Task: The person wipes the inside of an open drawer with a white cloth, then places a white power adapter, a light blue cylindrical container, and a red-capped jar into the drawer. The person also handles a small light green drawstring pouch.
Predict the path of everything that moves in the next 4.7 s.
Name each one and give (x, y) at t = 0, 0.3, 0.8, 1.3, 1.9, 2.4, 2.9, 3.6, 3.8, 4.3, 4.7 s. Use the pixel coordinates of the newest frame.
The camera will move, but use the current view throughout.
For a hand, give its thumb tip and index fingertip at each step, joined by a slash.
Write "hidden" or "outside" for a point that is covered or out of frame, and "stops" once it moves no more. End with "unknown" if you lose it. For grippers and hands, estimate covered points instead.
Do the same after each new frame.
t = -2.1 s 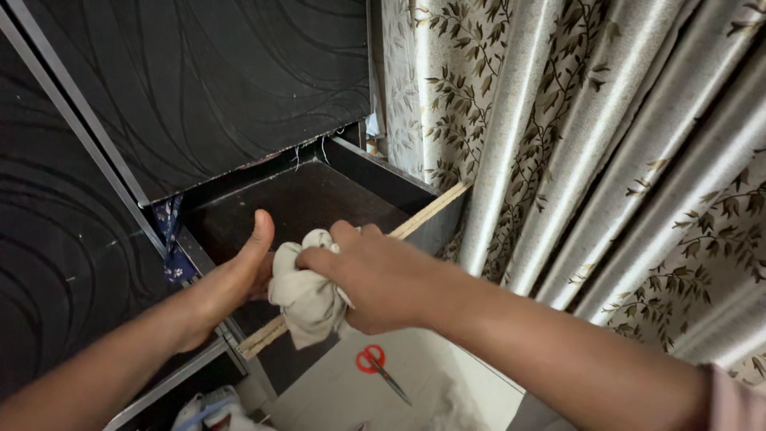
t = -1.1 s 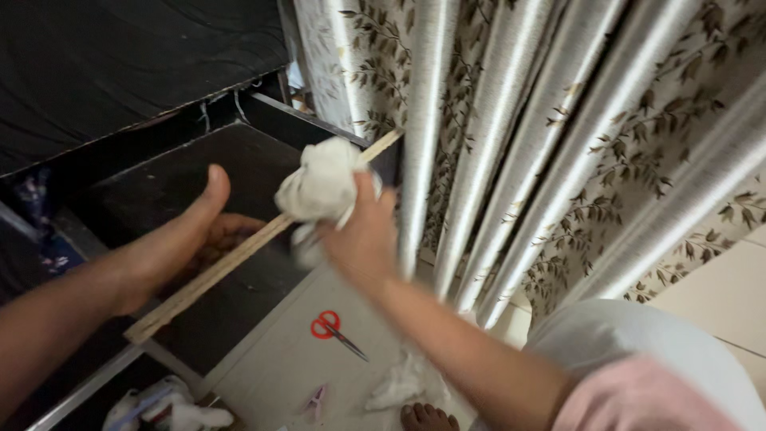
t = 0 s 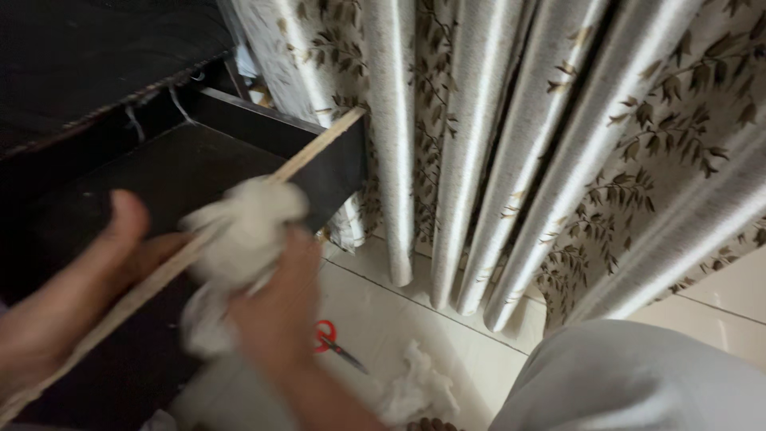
white cloth: (243, 245) (170, 309) outside outside outside outside (119, 190) (103, 217) (81, 210) outside outside
left hand: (126, 207)/(204, 256) (160, 183)/(237, 247) outside/(125, 225) outside/(27, 305) outside/(17, 381) outside (135, 356)/(122, 292) (57, 301)/(64, 247) (50, 299)/(0, 233) outside outside
right hand: (239, 292)/(277, 226) (170, 350)/(224, 257) outside outside outside outside (137, 194)/(104, 145) (116, 210)/(75, 168) (96, 211)/(65, 163) outside outside

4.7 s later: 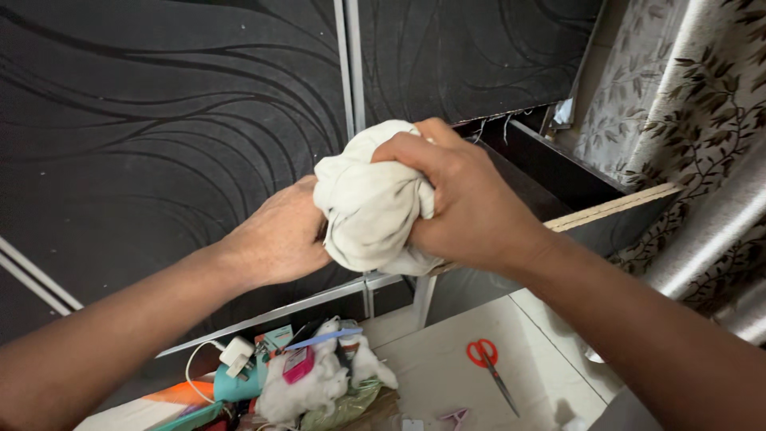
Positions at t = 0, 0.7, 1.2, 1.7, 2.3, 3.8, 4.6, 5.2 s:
white cloth: (371, 200) (324, 237) (404, 175) (464, 167) (389, 232) (264, 348) (246, 328) (274, 236)
white power adapter with cable: (237, 354) (237, 354) (237, 354) (237, 354) (237, 354) hidden hidden (205, 242)
left hand: (350, 239)/(359, 205) (294, 253)/(300, 231) (370, 218)/(378, 175) (420, 241)/(409, 191) (352, 262)/(342, 257) (220, 368)/(245, 346) (223, 388)/(229, 375) (210, 199)/(229, 187)
right hand: (387, 219)/(373, 171) (353, 253)/(319, 207) (409, 189)/(410, 138) (474, 175)/(473, 122) (403, 254)/(385, 203) (300, 353)/(252, 329) (279, 341)/(240, 310) (289, 246)/(280, 188)

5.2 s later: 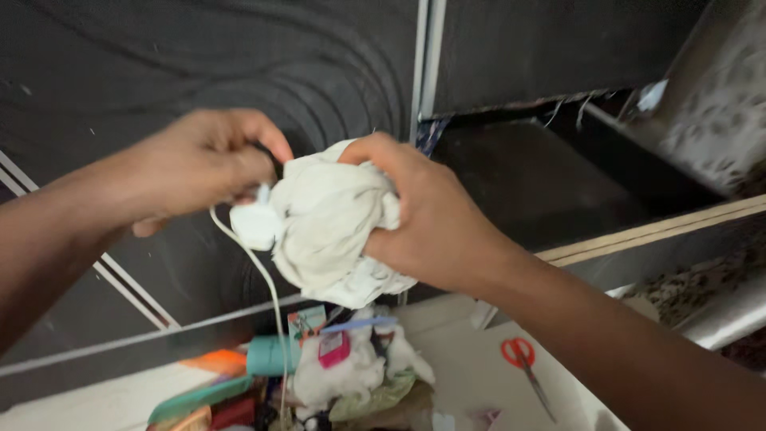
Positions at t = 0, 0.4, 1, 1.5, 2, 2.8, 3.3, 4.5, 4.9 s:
white cloth: (335, 224) (432, 141) (519, 114) (519, 129) (520, 97) (510, 194) (656, 83) outside (588, 150)
white power adapter with cable: (256, 224) (323, 215) (517, 190) (429, 141) (541, 176) (390, 198) (437, 347) (124, 83) (610, 284)
left hand: (261, 177)/(280, 166) (384, 106)/(394, 109) (477, 3)/outside (401, 72)/(417, 130) (470, 134)/(498, 183) (385, 98)/(390, 174) (370, 226)/(387, 257) unknown
right hand: (350, 237)/(346, 171) (388, 214)/outside (486, 137)/(479, 87) (531, 86)/(519, 65) (530, 95)/(518, 68) (472, 205)/(500, 109) (595, 85)/(668, 9) outside (552, 171)/(610, 86)

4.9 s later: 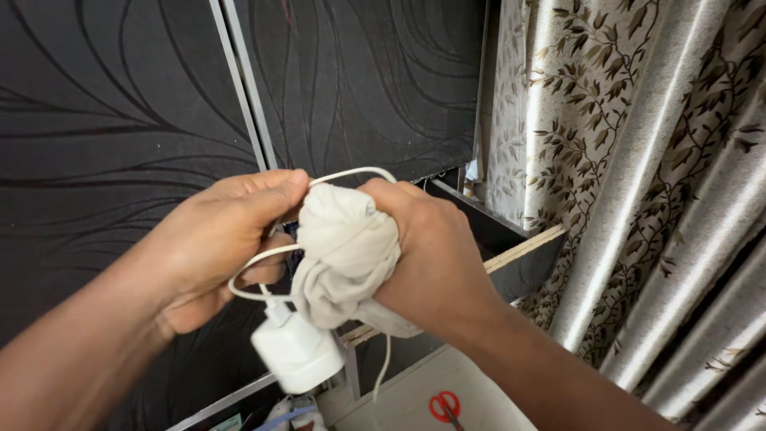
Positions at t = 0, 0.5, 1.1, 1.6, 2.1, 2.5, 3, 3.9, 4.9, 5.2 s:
white cloth: (343, 254) (373, 243) hidden hidden hidden hidden hidden hidden hidden hidden
white power adapter with cable: (297, 351) (231, 323) (89, 231) (229, 266) (263, 282) (312, 268) (292, 261) (357, 251) (316, 211) (342, 209)
left hand: (309, 178)/(333, 219) (198, 155)/(204, 191) outside (187, 76)/(205, 96) (241, 81)/(254, 98) (293, 86)/(313, 109) (315, 85)/(326, 122) (363, 218)/(362, 212) (345, 119)/(358, 163) (336, 112)/(363, 128)
right hand: (326, 270)/(345, 216) (354, 246)/(371, 209) outside/(403, 430) (297, 409)/(286, 391) (277, 230)/(279, 201) (325, 165)/(319, 196) (386, 174)/(429, 183) (409, 141)/(411, 142) (406, 148)/(389, 159) (392, 155)/(379, 183)

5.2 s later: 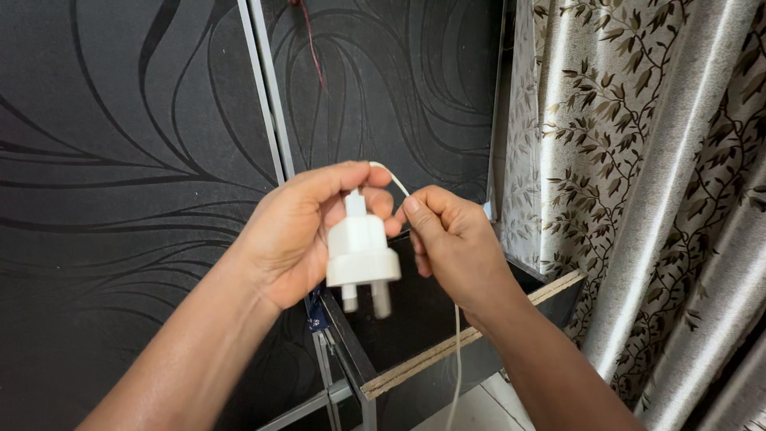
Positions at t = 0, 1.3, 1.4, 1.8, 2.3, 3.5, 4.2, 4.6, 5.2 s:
white power adapter with cable: (360, 251) (378, 188) (362, 180) (350, 185) (343, 203) (352, 181) (371, 248) (385, 319) (336, 177)
left hand: (358, 165)/(382, 179) (365, 160)/(375, 187) (358, 155)/(361, 180) (345, 156)/(348, 185) (357, 190)/(353, 206) (345, 147)/(350, 179) (393, 249)/(375, 254) (396, 313)/(415, 311) (338, 159)/(344, 179)
right hand: (408, 200)/(395, 226) (379, 238)/(364, 251) (373, 253)/(356, 259) (402, 253)/(393, 264) (415, 242)/(409, 250) (386, 231)/(377, 253) (411, 260)/(408, 263) (427, 224)/(437, 224) (374, 257)/(368, 282)

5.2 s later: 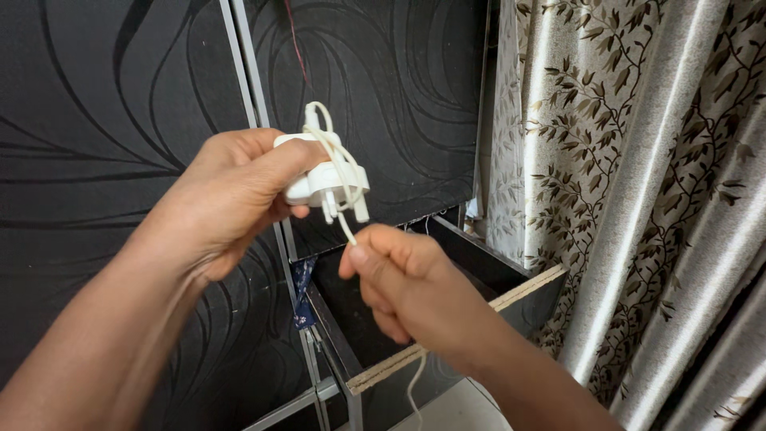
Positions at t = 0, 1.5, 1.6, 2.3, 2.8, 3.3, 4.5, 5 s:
white power adapter with cable: (320, 170) (306, 178) (308, 185) (340, 231) (317, 176) (339, 195) (387, 210) (385, 207)
left hand: (321, 152)/(328, 173) (311, 165)/(315, 177) (316, 180)/(313, 185) (340, 218)/(362, 220) (307, 160)/(322, 182) (334, 186)/(339, 200) (393, 197)/(372, 205) (401, 196)/(376, 202)
right hand: (358, 251)/(352, 277) (356, 273)/(367, 294) (355, 282)/(367, 299) (404, 218)/(392, 237) (367, 267)/(373, 257) (383, 245)/(380, 236) (425, 208)/(422, 179) (416, 206)/(413, 188)

